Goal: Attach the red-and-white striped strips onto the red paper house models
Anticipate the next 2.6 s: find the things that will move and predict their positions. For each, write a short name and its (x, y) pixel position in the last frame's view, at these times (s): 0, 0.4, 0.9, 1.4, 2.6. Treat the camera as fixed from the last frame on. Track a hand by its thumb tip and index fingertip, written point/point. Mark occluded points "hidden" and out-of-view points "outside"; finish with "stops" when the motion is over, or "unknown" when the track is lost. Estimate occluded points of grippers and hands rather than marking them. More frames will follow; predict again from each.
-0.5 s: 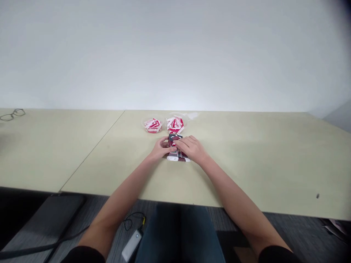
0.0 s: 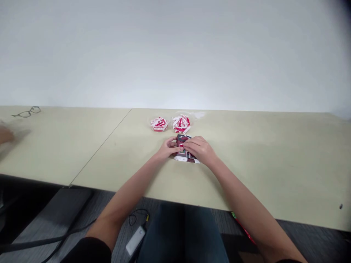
right hand: (185, 147)/(183, 147) (185, 148)/(184, 149) (186, 148)/(184, 149) (187, 148)/(185, 149) (187, 150)/(189, 134)

